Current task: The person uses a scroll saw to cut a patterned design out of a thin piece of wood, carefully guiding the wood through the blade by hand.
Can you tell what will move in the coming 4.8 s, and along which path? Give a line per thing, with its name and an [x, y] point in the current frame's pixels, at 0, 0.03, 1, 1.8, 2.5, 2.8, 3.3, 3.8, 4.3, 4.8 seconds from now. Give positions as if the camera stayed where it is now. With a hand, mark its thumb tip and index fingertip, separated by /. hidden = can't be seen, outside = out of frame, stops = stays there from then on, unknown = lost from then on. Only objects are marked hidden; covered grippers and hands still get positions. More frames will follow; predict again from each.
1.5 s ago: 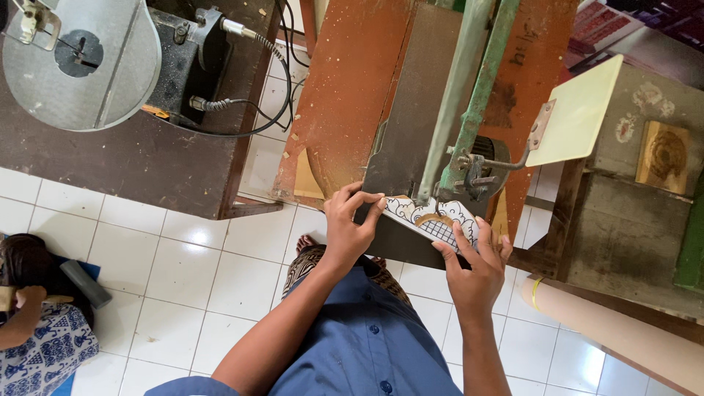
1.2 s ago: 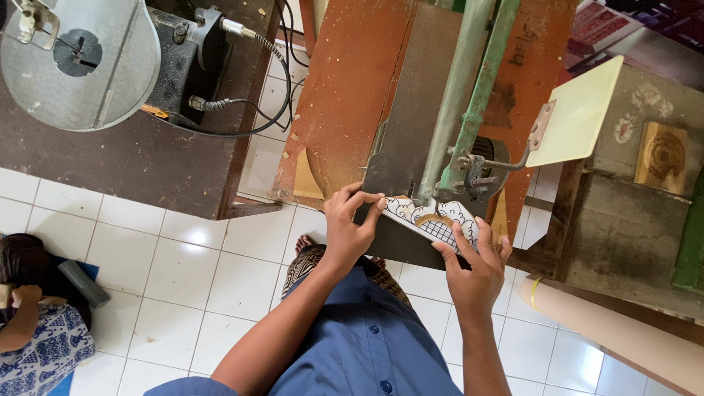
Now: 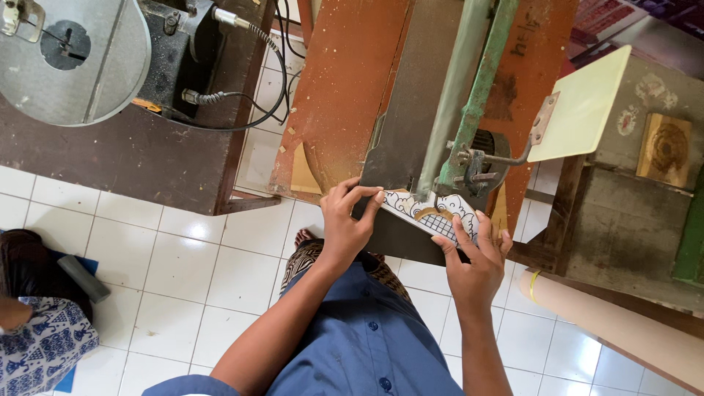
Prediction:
wood piece with white patterned template: [439, 217] [439, 217] [439, 216] [439, 213] [443, 209] [444, 208] [447, 204] [448, 201] stops
left hand: [383, 193]/[382, 191] [382, 193]/[382, 191] [382, 193]/[382, 191] [384, 195]/[381, 192] [383, 197]/[380, 194] [384, 201]/[380, 199] [386, 201]/[381, 201] [389, 204]/[382, 205] stops
right hand: [435, 238]/[458, 220] [435, 238]/[458, 220] [437, 237]/[459, 217] [441, 235]/[460, 214] [444, 233]/[462, 210] [449, 230]/[464, 208] [453, 226]/[466, 201] [457, 221]/[466, 197] [460, 218]/[468, 195] [461, 213]/[467, 194]

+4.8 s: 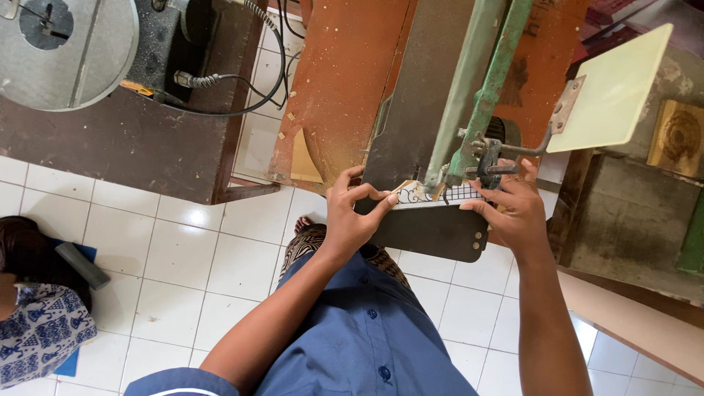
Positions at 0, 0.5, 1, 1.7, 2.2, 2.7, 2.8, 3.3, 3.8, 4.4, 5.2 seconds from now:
wood piece with white patterned template: [454, 188] [453, 187] [453, 185] [450, 184] [449, 183] [448, 182] [447, 182] [449, 178] [449, 177] stops
right hand: [467, 204]/[474, 184] [463, 200]/[473, 188] [469, 199]/[479, 187] [464, 195]/[478, 186] [468, 196]/[479, 187] [462, 192]/[478, 181] [462, 192]/[479, 181] [470, 192]/[483, 183] [469, 193]/[493, 182] [471, 196]/[482, 166] [470, 191]/[476, 177]

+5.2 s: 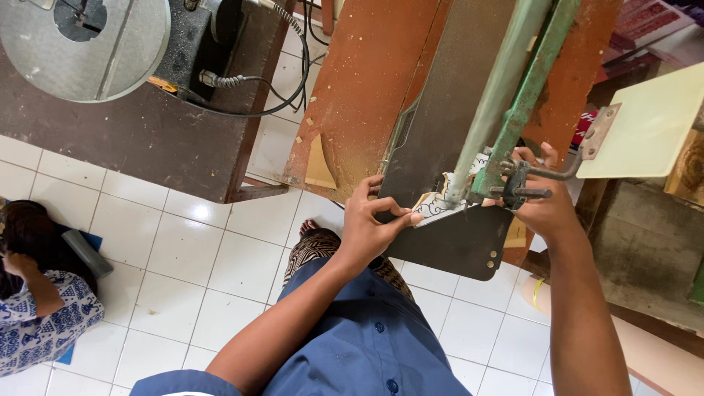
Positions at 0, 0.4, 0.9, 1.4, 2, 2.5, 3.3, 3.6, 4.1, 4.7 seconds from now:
wood piece with white patterned template: [463, 191] [463, 190] [464, 193] [467, 195] [470, 200] [470, 207] [470, 214] [464, 223] [452, 242] [439, 264]
left hand: [419, 217]/[406, 217] [418, 216]/[405, 216] [418, 214]/[406, 212] [416, 212]/[403, 212] [415, 212]/[403, 211] [413, 210]/[402, 210] [409, 206]/[401, 206] [408, 203]/[402, 203] stops
right hand: [487, 209]/[494, 195] [486, 210]/[492, 184] [479, 201]/[497, 181] [493, 212]/[506, 205] [481, 216]/[493, 201] [485, 222]/[494, 201] [471, 236]/[485, 215] [461, 245]/[479, 226] [441, 264]/[467, 252] [429, 306]/[456, 289]

